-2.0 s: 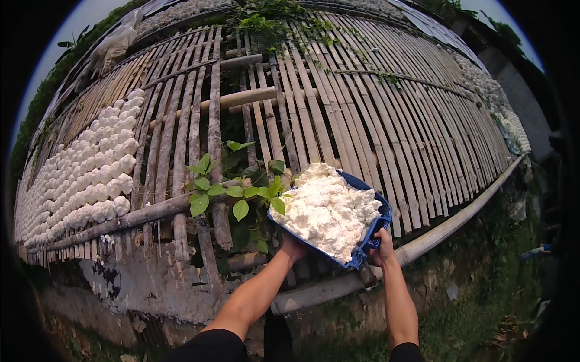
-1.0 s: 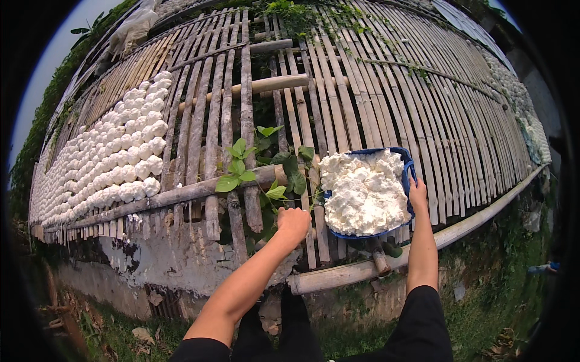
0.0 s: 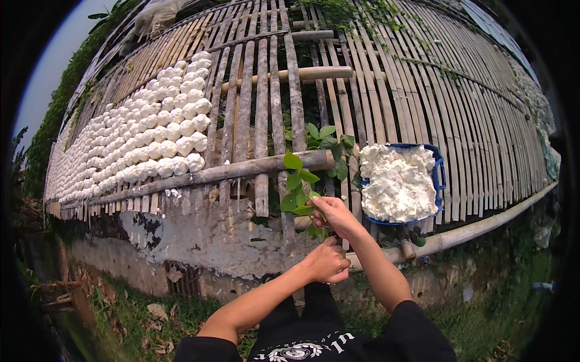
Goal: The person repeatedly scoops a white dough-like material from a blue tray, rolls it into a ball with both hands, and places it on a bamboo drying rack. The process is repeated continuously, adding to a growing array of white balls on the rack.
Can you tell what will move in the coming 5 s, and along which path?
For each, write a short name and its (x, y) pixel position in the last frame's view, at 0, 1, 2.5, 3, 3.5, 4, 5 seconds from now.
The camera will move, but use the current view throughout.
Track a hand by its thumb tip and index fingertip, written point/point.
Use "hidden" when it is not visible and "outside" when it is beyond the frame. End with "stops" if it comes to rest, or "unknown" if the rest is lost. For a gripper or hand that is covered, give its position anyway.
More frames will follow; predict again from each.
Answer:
leafy green vine: (300, 192) (314, 226) (315, 225) (279, 231) (292, 236) stops
white dough ball: hidden hidden hidden hidden hidden (408, 194) (324, 241)
left hand: (344, 270)/(340, 265) (277, 163)/(273, 152) (270, 166)/(267, 150) (268, 164)/(264, 149) (268, 162)/(263, 147) (339, 210)/(337, 193) (319, 223)/(325, 225)
right hand: (313, 197)/(307, 207) (320, 246)/(318, 259) (332, 224)/(336, 219) (286, 246)/(286, 241) (383, 214)/(393, 195) (398, 198)/(406, 187) (376, 198)/(382, 188)

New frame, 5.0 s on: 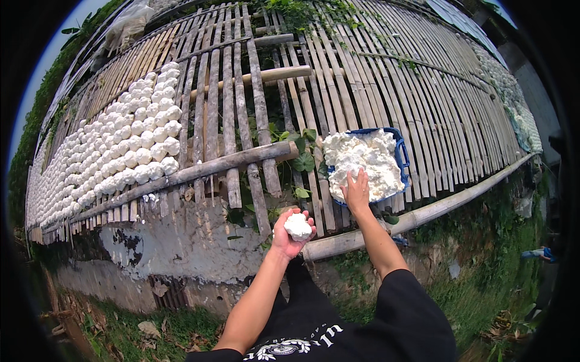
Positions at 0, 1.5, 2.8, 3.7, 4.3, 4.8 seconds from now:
white dough ball: (297, 226) (232, 236) (212, 246) (214, 246) (216, 243) (223, 216)
left hand: (290, 209)/(297, 211) (215, 222)/(233, 208) (204, 227)/(224, 219) (206, 222)/(222, 217) (206, 214)/(231, 203) (213, 191)/(242, 180)
right hand: (344, 183)/(348, 172) (219, 244)/(215, 222) (202, 252)/(199, 233) (203, 252)/(199, 232) (207, 254)/(202, 244) (214, 226)/(210, 211)

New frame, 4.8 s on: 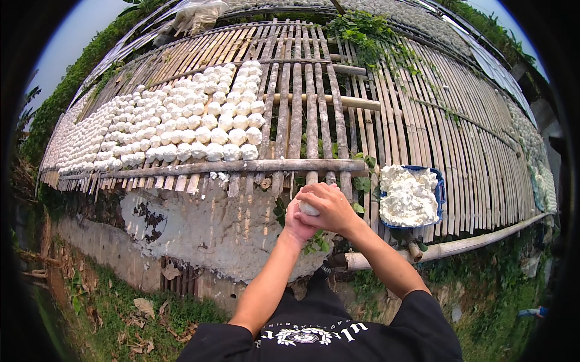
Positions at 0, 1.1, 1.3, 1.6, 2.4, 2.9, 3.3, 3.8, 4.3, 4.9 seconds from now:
white dough ball: (310, 206) (260, 97) stops
white dough ball: hidden hidden hidden hidden (412, 195) (357, 231) (327, 238) (308, 249) (305, 249) (303, 247)
left hand: (298, 184)/(328, 182) (297, 165)/(288, 153) (291, 165)/(283, 152) (281, 159)/(275, 147) (352, 203)/(356, 202) (345, 206)/(367, 205) (311, 222)/(331, 214) (297, 226)/(316, 226) (292, 230)/(314, 229) (289, 227)/(320, 226)
right hand: (302, 213)/(303, 198) (261, 101)/(265, 92) (347, 142)/(347, 137) (391, 205)/(401, 193) (403, 200)/(409, 186) (348, 231)/(353, 212) (315, 247)/(319, 226) (299, 257)/(302, 238) (297, 255)/(298, 238) (293, 253)/(296, 234)

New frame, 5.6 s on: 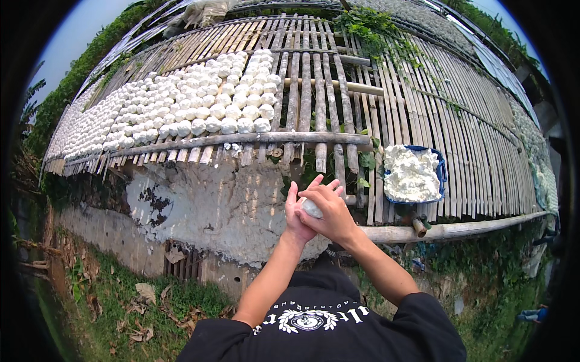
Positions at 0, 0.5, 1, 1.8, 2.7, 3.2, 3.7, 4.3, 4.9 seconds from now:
white dough ball: (313, 207) (307, 218) (311, 208) (307, 210) (307, 214) (312, 209) (345, 182) (297, 79) (276, 72)
left hand: (294, 183)/(327, 177) (291, 186)/(325, 180) (286, 185)/(318, 173) (286, 182)/(319, 168) (292, 181)/(324, 172) (297, 179)/(325, 170) (315, 143)/(314, 143) (305, 140)/(297, 127) (303, 143)/(298, 131)
right hand: (301, 218)/(302, 194) (298, 230)/(294, 206) (300, 225)/(301, 198) (298, 217)/(299, 197) (295, 221)/(295, 201) (302, 220)/(299, 203) (349, 168)/(342, 172) (290, 81)/(297, 78) (288, 70)/(290, 64)

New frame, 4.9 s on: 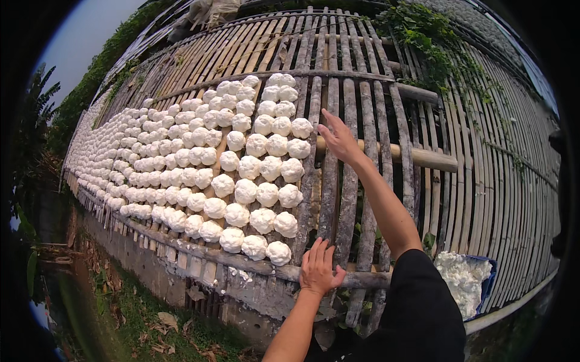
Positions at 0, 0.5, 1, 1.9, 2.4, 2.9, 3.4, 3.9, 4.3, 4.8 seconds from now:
white dough ball: hidden hidden (441, 292) outside outside outside outside outside stops
left hand: (336, 267)/(331, 246) (315, 255)/(315, 238) (308, 246)/(308, 231) (369, 345)/(396, 352) outside/(334, 359) outside outside outside outside outside
right hand: (321, 131)/(325, 115) (446, 299)/(462, 295) (432, 296)/(446, 287) outside outside outside outside outside outside outside

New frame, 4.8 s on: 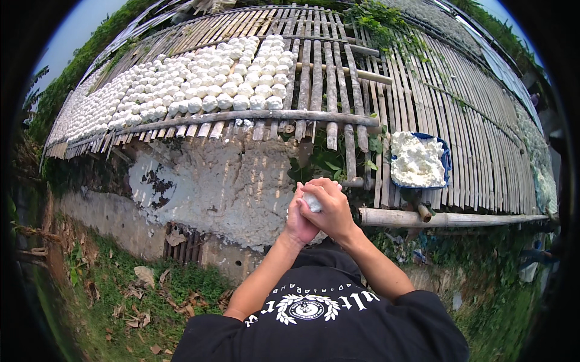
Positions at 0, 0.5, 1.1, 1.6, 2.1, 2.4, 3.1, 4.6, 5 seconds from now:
white dough ball: (312, 201) (306, 205) (310, 186) (311, 177) (309, 188) (306, 187) (307, 196) (314, 64) (288, 50)
left hand: (292, 184)/(320, 179) (294, 177)/(324, 177) (297, 169)/(321, 168) (296, 165)/(317, 162) (300, 172)/(320, 168) (297, 170)/(320, 166) (301, 172)/(326, 171) (314, 120)/(305, 108) (316, 121)/(307, 114)
right hand: (299, 209)/(302, 184) (295, 212)/(296, 183) (300, 194)/(299, 172) (304, 182)/(303, 165) (299, 194)/(298, 173) (297, 197)/(297, 170) (297, 201)/(294, 189) (311, 61)/(314, 60) (285, 50)/(290, 46)

